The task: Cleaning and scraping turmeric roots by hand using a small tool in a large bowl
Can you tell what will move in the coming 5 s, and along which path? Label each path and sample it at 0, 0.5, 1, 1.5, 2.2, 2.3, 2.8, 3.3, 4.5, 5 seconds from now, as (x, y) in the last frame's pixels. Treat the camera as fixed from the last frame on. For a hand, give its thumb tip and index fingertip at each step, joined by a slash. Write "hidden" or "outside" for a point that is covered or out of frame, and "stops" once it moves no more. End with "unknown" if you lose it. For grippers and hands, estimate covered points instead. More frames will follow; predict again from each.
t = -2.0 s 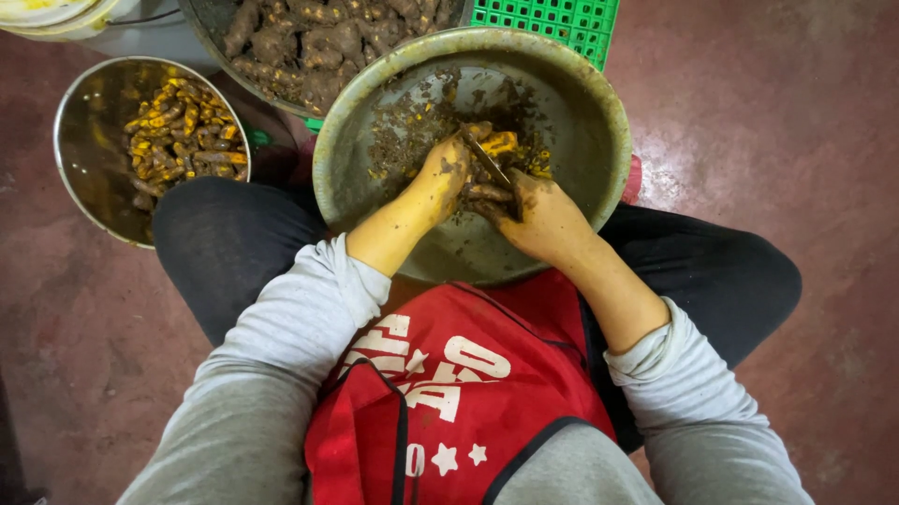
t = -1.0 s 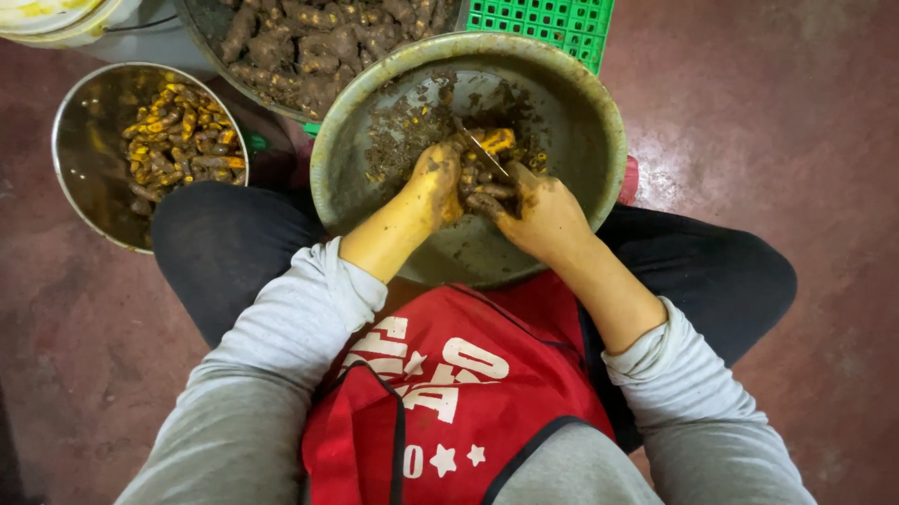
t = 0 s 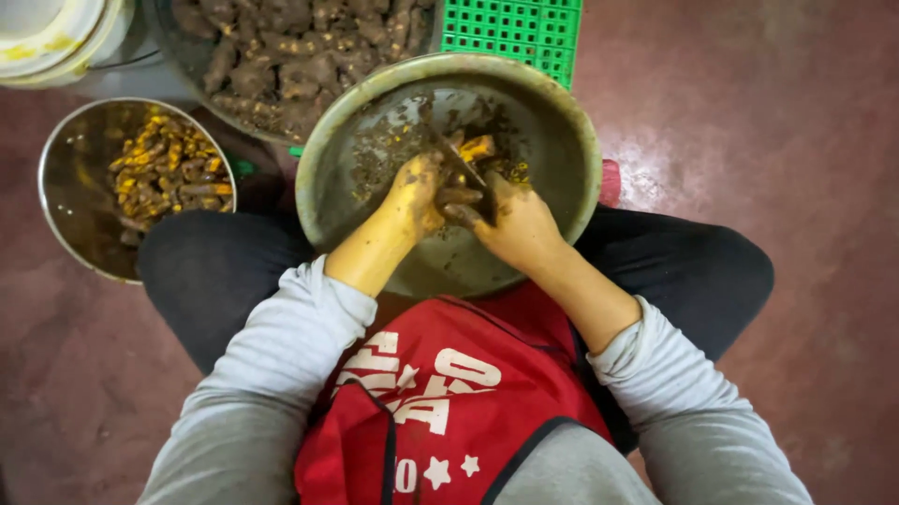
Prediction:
small knife: (465, 167) (461, 178) (480, 167) (474, 188) (471, 178) (474, 177) (468, 159) (473, 151) (455, 185) (447, 182)
branched turmeric root: (461, 166) (450, 170) (471, 173) (472, 181) (451, 163) stops
left hand: (455, 145)/(463, 154) (443, 119)/(463, 139) (433, 103)/(438, 93) (433, 129)/(459, 107) (400, 101)/(425, 108) (397, 100)/(423, 105) (408, 106)/(455, 125) (414, 96)/(459, 114) (412, 95)/(469, 138) (417, 103)/(473, 145)
right hand: (455, 211)/(477, 184) (434, 222)/(452, 204) (454, 211)/(482, 192) (439, 232)/(444, 220) (452, 207)/(463, 202) (469, 199)/(471, 203) (478, 178)/(475, 197) (483, 175)/(480, 194) (473, 192)/(472, 209) (468, 196)/(466, 207)

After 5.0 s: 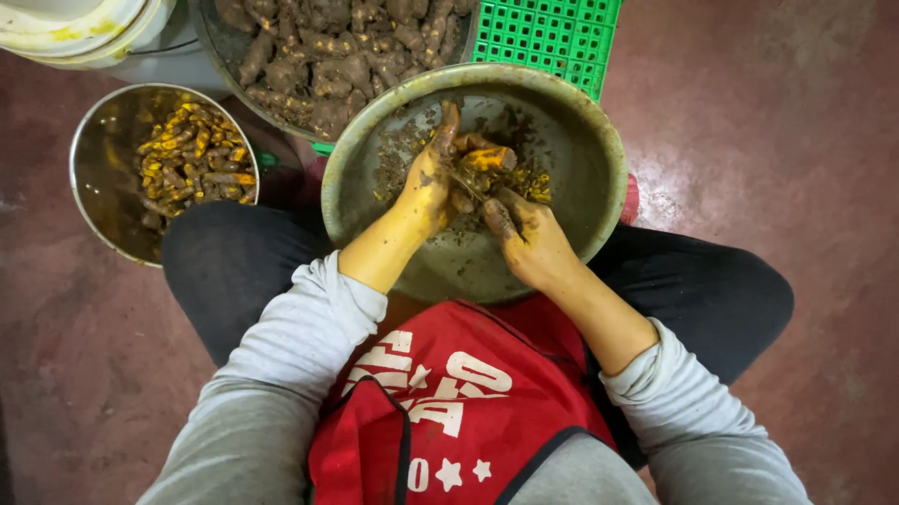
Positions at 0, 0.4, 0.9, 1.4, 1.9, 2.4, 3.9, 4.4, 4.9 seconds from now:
small knife: (469, 188) (467, 180) (506, 154) (497, 155) (479, 185) (496, 166) (522, 140) (483, 161) (491, 160)
branched turmeric root: (473, 168) (476, 166) (471, 163) (470, 166) (470, 166) (474, 173) (456, 133) (451, 156) (458, 155)
left hand: (447, 109)/(497, 153) (449, 115)/(494, 152) (466, 147)/(483, 140) (461, 148)/(472, 151) (429, 119)/(440, 109) (475, 149)/(484, 158) (463, 128)/(460, 121) (430, 146)/(446, 141) (447, 122)/(474, 132)
right hand: (490, 203)/(486, 214) (490, 198)/(498, 194) (526, 173)/(526, 176) (506, 180)/(507, 185) (495, 194)/(495, 194) (511, 179)/(517, 148) (528, 170)/(514, 180) (500, 183)/(500, 178) (504, 180)/(504, 182)

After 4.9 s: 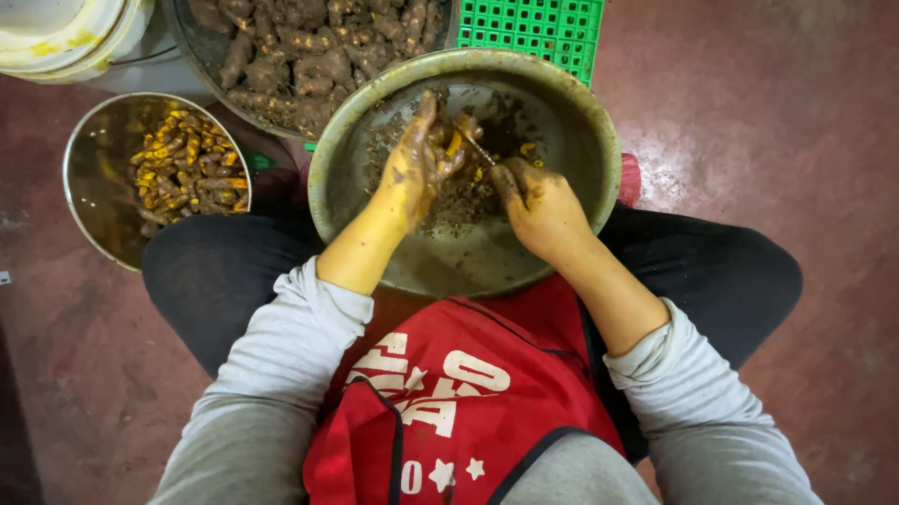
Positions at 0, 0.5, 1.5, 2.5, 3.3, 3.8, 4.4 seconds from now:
small knife: (482, 151) (485, 155) (483, 176) (456, 199) (471, 191) (453, 231) (470, 193)
branched turmeric root: (448, 147) (447, 150) (444, 154) (436, 157) (438, 175) (447, 212) (443, 217)
left hand: (434, 114)/(464, 122) (412, 102)/(434, 92) (405, 105)/(442, 131) (397, 116)/(439, 121) (415, 138)/(443, 142) (448, 200)/(437, 176) (455, 209)/(427, 167)
right hand: (496, 171)/(497, 173) (488, 185)/(498, 194) (486, 195)/(497, 206) (463, 215)/(465, 214) (472, 206)/(473, 207) (457, 240)/(461, 230) (476, 210)/(481, 209)

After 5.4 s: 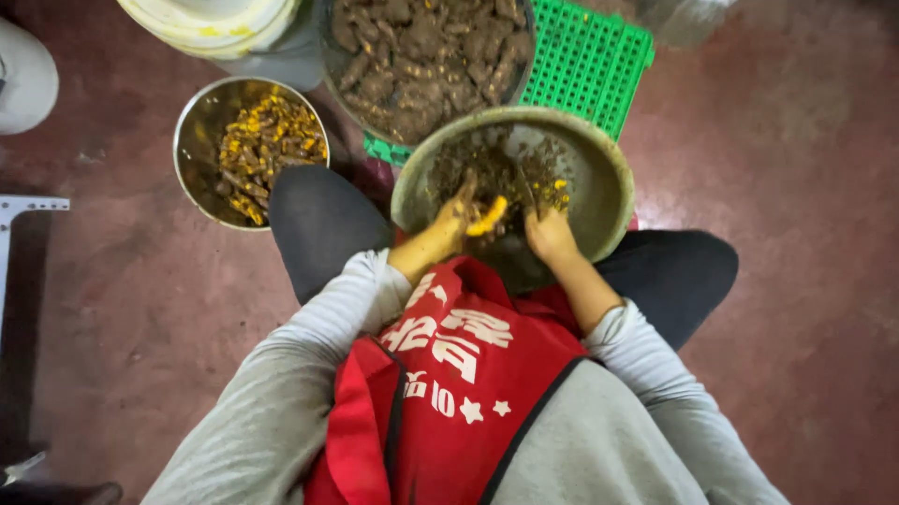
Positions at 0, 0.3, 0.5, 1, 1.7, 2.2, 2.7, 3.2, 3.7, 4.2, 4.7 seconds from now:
small knife: (527, 192) (504, 197) (487, 211) (476, 207) (489, 207) (503, 196) (501, 187) (488, 193) (490, 193) (485, 216) (478, 225)
branched turmeric root: (486, 219) (475, 207) (469, 208) (469, 211) (470, 209) (475, 217) (472, 197) stops
left hand: (472, 193)/(480, 186) (475, 189)/(477, 198) (475, 190)/(470, 192) (471, 203)/(470, 203) (470, 210)/(474, 212) (482, 194)/(485, 203) (472, 183)/(480, 192) (479, 183)/(483, 182) (468, 183)/(475, 213) (468, 192)/(473, 207) (470, 185)/(470, 195)
right hand: (523, 210)/(525, 214) (508, 218)/(508, 217) (496, 226)/(496, 220) (499, 226)/(504, 227) (503, 219)/(505, 219) (509, 209)/(503, 209) (506, 210)/(503, 208) (496, 210)/(495, 204) (497, 213)/(501, 209) (487, 235)/(495, 234) (487, 236)/(495, 235)

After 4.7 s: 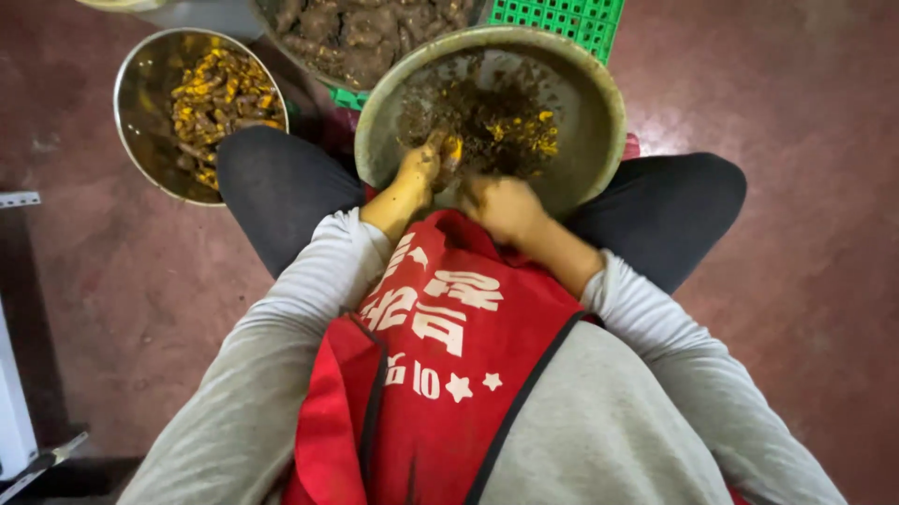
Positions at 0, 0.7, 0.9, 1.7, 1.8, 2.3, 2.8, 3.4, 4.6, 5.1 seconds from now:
small knife: (458, 180) (478, 145) (457, 149) (472, 142) (496, 121) (469, 156) (489, 125) (469, 151) (457, 176) (474, 151)
branched turmeric root: (449, 154) (443, 161) (448, 162) (444, 155) (448, 157) (450, 157) (454, 153) (445, 148) (434, 139) (447, 149)
left hand: (447, 134)/(449, 145) (448, 134)/(457, 147) (452, 139)/(462, 150) (453, 131)/(463, 144) (458, 128)/(466, 140) (433, 123)/(459, 146) (432, 122)/(461, 146) (408, 102)/(461, 128) (422, 127)/(433, 139) (440, 133)/(451, 137)
right hand: (468, 192)/(478, 188) (458, 185)/(485, 142) (445, 185)/(468, 152) (462, 166)/(471, 154) (485, 148)/(493, 137) (477, 177)/(483, 170) (490, 165)/(498, 146) (479, 170)/(484, 153) (464, 199)/(471, 185) (487, 177)/(490, 165)

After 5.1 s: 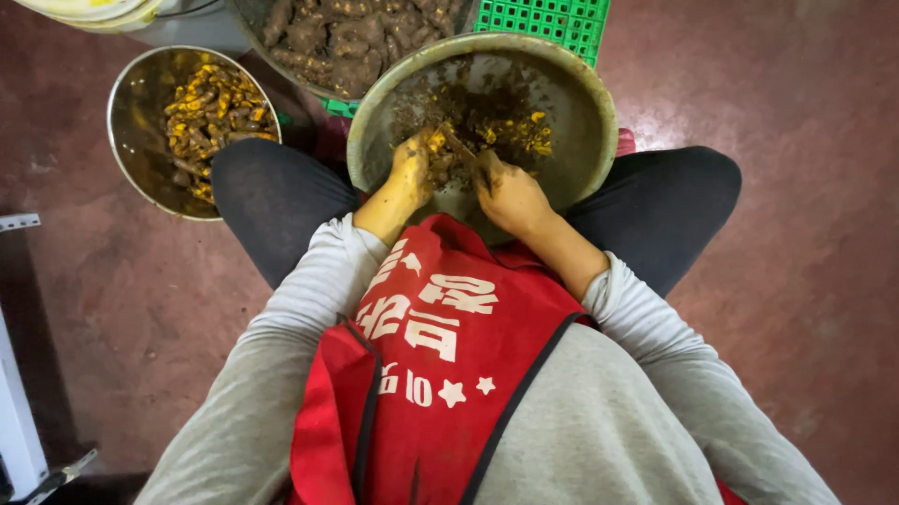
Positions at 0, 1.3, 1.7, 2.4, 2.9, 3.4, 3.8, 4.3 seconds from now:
small knife: (465, 151) (453, 166) (457, 170) (495, 134) (489, 152) (524, 163) (538, 152) (536, 151)
branched turmeric root: (438, 150) (447, 152) (443, 150) (168, 86) hidden hidden hidden hidden
left hand: (431, 135)/(442, 138) (424, 107)/(454, 129) (415, 115)/(437, 124) (124, 77)/(184, 66) (100, 74)/(116, 69) (478, 176)/(484, 153) (384, 7)/outside outside
right hand: (478, 177)/(481, 165) (466, 193)/(468, 177) (469, 186)/(472, 181) (487, 165)/(507, 145) (483, 177)/(499, 155) (519, 191)/(533, 163) (545, 170)/(542, 153) (530, 169)/(519, 133)

